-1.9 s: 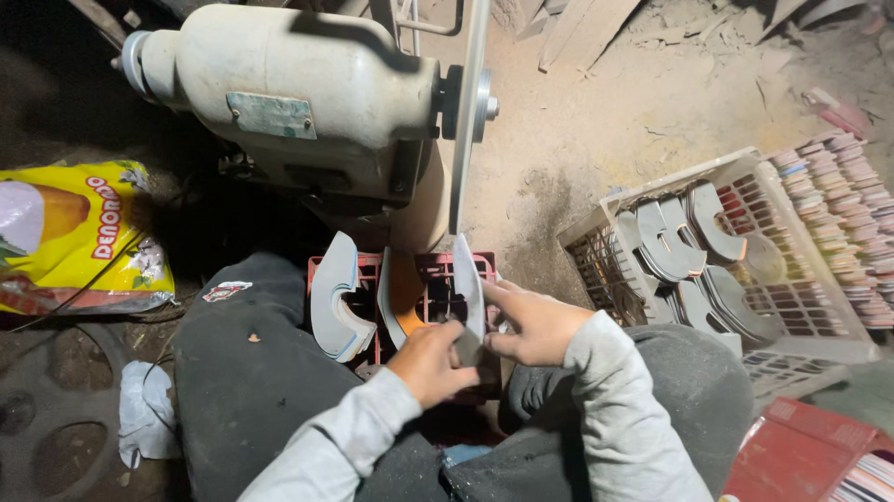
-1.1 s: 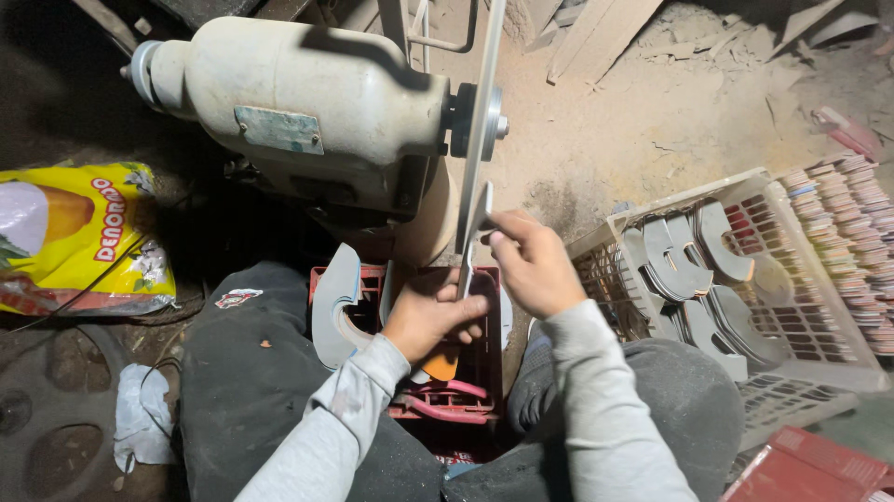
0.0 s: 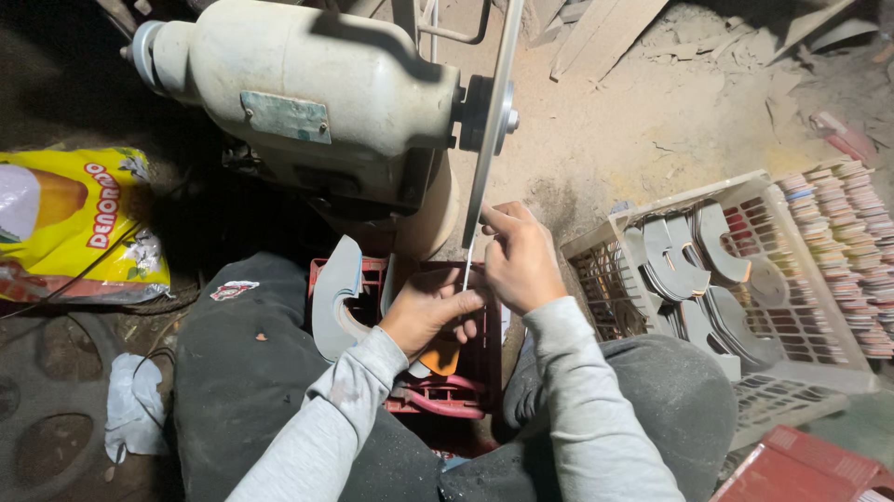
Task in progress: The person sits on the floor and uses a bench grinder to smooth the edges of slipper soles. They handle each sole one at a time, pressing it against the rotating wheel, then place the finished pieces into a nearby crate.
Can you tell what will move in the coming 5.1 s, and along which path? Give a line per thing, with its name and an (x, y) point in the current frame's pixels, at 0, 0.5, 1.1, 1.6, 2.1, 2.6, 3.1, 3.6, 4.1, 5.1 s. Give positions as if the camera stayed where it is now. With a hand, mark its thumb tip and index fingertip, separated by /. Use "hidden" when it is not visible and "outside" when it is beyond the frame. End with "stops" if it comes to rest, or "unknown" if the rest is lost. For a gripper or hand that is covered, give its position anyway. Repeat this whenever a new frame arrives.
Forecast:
white curved sole piece: (469, 254) (468, 280) (463, 270) (463, 258) (485, 318) (495, 245) (474, 239) (486, 286) (471, 252) (502, 283)
left hand: (478, 299)/(483, 286) (478, 342)/(475, 325) (477, 321)/(479, 305) (477, 289)/(480, 281) (451, 343)/(458, 292) (487, 315)/(475, 271) (477, 268)/(479, 261) (462, 343)/(456, 298) (480, 285)/(478, 274) (458, 326)/(428, 322)
right hand: (500, 243)/(480, 208) (507, 279)/(484, 265) (498, 264)/(476, 243) (500, 240)/(476, 203) (515, 300)/(497, 292) (490, 269)/(510, 261) (495, 231)/(481, 187) (518, 310)/(490, 289) (493, 244)/(481, 205) (511, 270)/(516, 252)

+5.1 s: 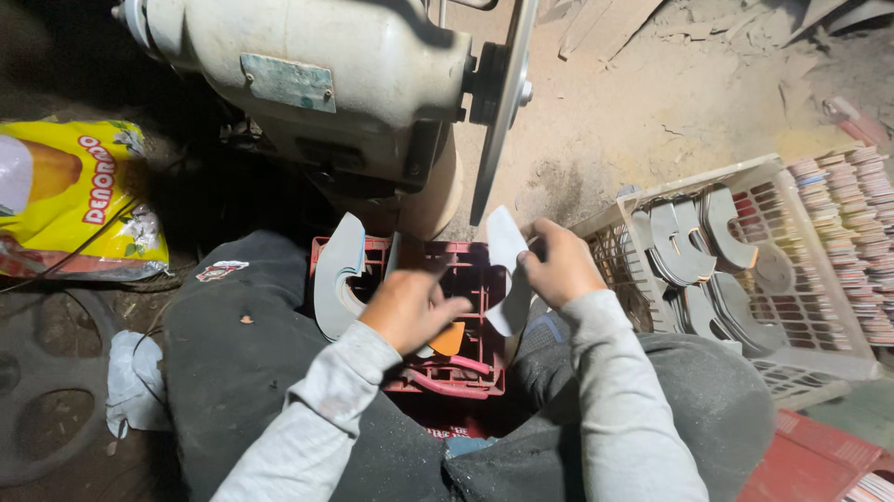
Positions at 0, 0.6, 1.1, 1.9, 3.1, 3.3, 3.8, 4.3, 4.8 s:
white curved sole piece: (511, 265) (468, 281) (509, 302) stops
orange curved sole piece: (444, 337) (406, 317) (488, 330) (491, 217) (493, 207) (493, 206) (502, 240) (494, 209) (504, 249)
left hand: (465, 309)/(434, 304) (405, 274)/(407, 261) (459, 348)/(466, 305) (483, 280)/(489, 259) (485, 265)/(482, 266) (485, 266)/(480, 265) (490, 303)/(488, 269) (486, 271)/(478, 274) (485, 318)/(484, 278)
right hand: (520, 253)/(525, 235) (448, 361)/(447, 318) (544, 320)/(493, 301) (508, 220)/(504, 183) (510, 209)/(496, 169) (507, 209)/(494, 168) (523, 236)/(507, 206) (500, 226)/(491, 173) (527, 250)/(511, 234)

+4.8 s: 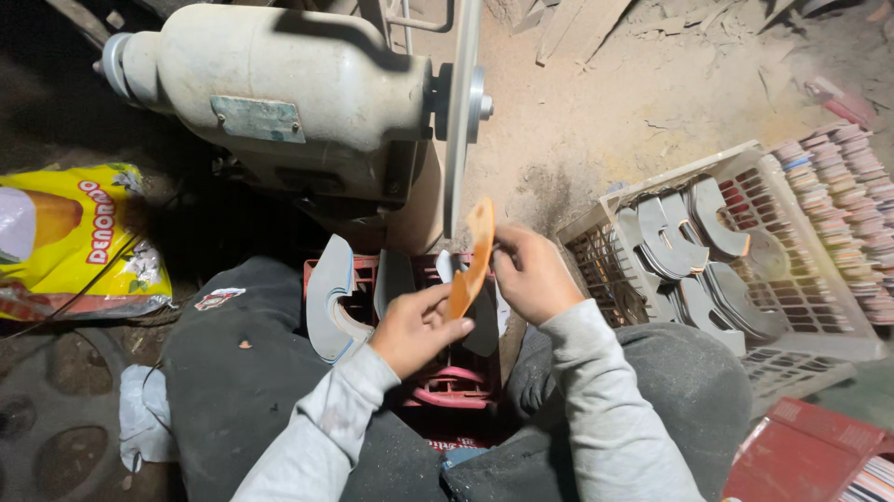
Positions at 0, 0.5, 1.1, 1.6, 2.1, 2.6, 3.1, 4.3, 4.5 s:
orange curved sole piece: (476, 259) (460, 223) (497, 299) (462, 228) (458, 232) (461, 231) (453, 267) (465, 253) (451, 259)
left hand: (467, 328)/(465, 288) (458, 281)/(456, 284) (510, 365)/(489, 336) (486, 296)/(479, 259) (473, 291)/(469, 261) (480, 299)/(471, 249) (474, 309)/(469, 261) (472, 323)/(457, 266) (470, 290)/(475, 263)
right hand: (502, 258)/(487, 244) (479, 240)/(464, 186) (526, 308)/(523, 275) (488, 217)/(470, 194) (490, 235)/(464, 193) (485, 227)/(468, 205) (483, 243)/(463, 221) (490, 251)/(477, 244) (470, 225)/(461, 212)

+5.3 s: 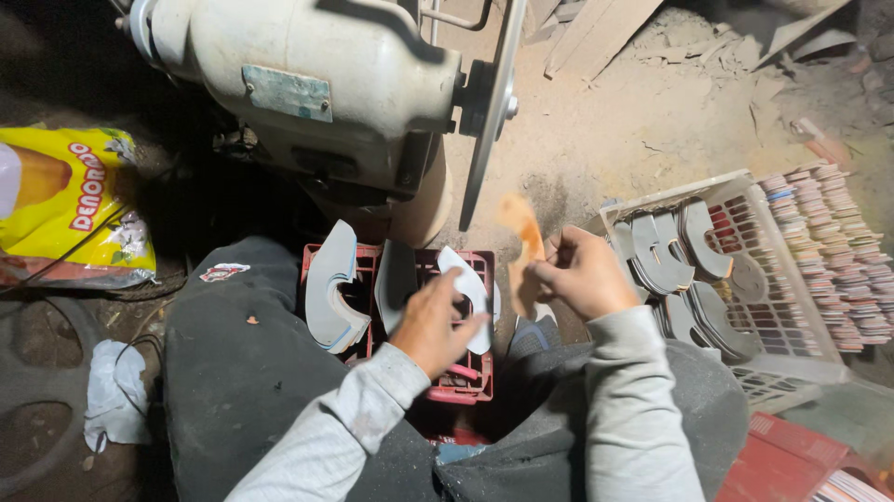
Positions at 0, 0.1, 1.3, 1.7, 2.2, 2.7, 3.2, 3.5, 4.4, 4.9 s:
orange curved sole piece: (528, 251) (524, 237) (477, 275) (472, 225) (490, 283) (510, 252) (469, 231) (473, 252) (466, 247) (477, 221)
left hand: (480, 321)/(458, 273) (494, 324)/(462, 267) (457, 333)/(446, 289) (473, 279)/(480, 259) (464, 335)/(451, 293) (489, 321)/(466, 265) (470, 267)/(474, 245) (464, 312)/(463, 275) (465, 289)/(467, 280) (474, 275)/(476, 251)
right hand: (530, 266)/(544, 262) (516, 261)/(534, 260) (526, 279)/(499, 252) (499, 227)/(484, 183) (539, 273)/(534, 225) (510, 254)/(529, 235) (499, 216)/(481, 172) (513, 254)/(485, 226) (491, 238)/(479, 193) (504, 223)/(489, 186)

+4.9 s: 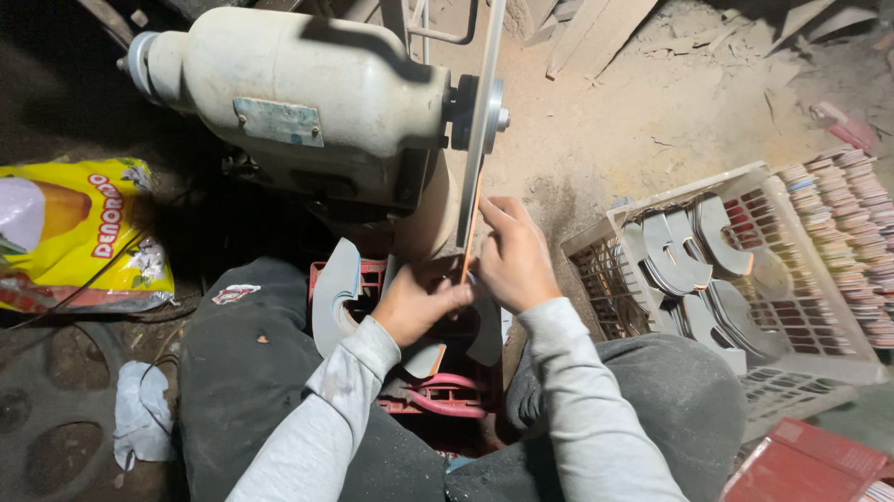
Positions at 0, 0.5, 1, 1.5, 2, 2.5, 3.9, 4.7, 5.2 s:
orange curved sole piece: (471, 237) (456, 266) (496, 318) (493, 253) (468, 227) (480, 310) (463, 267) (454, 272) (439, 255)
left hand: (470, 293)/(472, 267) (458, 320)/(468, 288) (508, 389)/(483, 351) (482, 322)/(477, 277) (471, 286)/(476, 269) (511, 399)/(496, 346) (485, 323)/(465, 273) (486, 331)/(468, 286) (482, 292)/(480, 274)
right hand: (498, 239)/(480, 201) (472, 266)/(460, 219) (512, 324)/(500, 286) (491, 273)/(516, 262) (490, 248)/(471, 198) (507, 327)/(495, 279) (511, 255)/(486, 237) (507, 266)/(482, 257) (493, 238)/(469, 210)

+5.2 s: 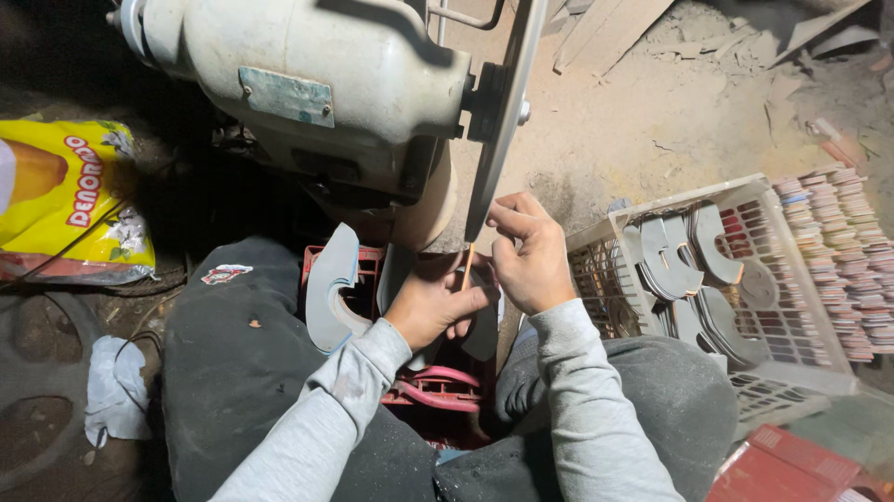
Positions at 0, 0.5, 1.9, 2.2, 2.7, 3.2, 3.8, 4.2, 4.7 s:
orange curved sole piece: (469, 262) (482, 278) (471, 304) (479, 305) stops
gray curved sole piece: (395, 272) (395, 272) (408, 347) (402, 344) (399, 322) (499, 302) (484, 223) (475, 259) (482, 226)
left hand: (492, 294)/(489, 276) (492, 331)/(475, 285) (422, 305)/(409, 262) (411, 294)/(402, 256) (403, 284)/(397, 250) (460, 326)/(469, 334) (482, 265)/(484, 261) (477, 310)/(485, 284) (475, 285)/(474, 277)
right hand: (507, 240)/(484, 210) (513, 263)/(495, 256) (497, 308)/(500, 309) (466, 298)/(477, 289) (406, 361)/(421, 327) (539, 294)/(543, 283) (504, 213)/(496, 182) (503, 251)/(485, 219) (501, 230)/(491, 189)

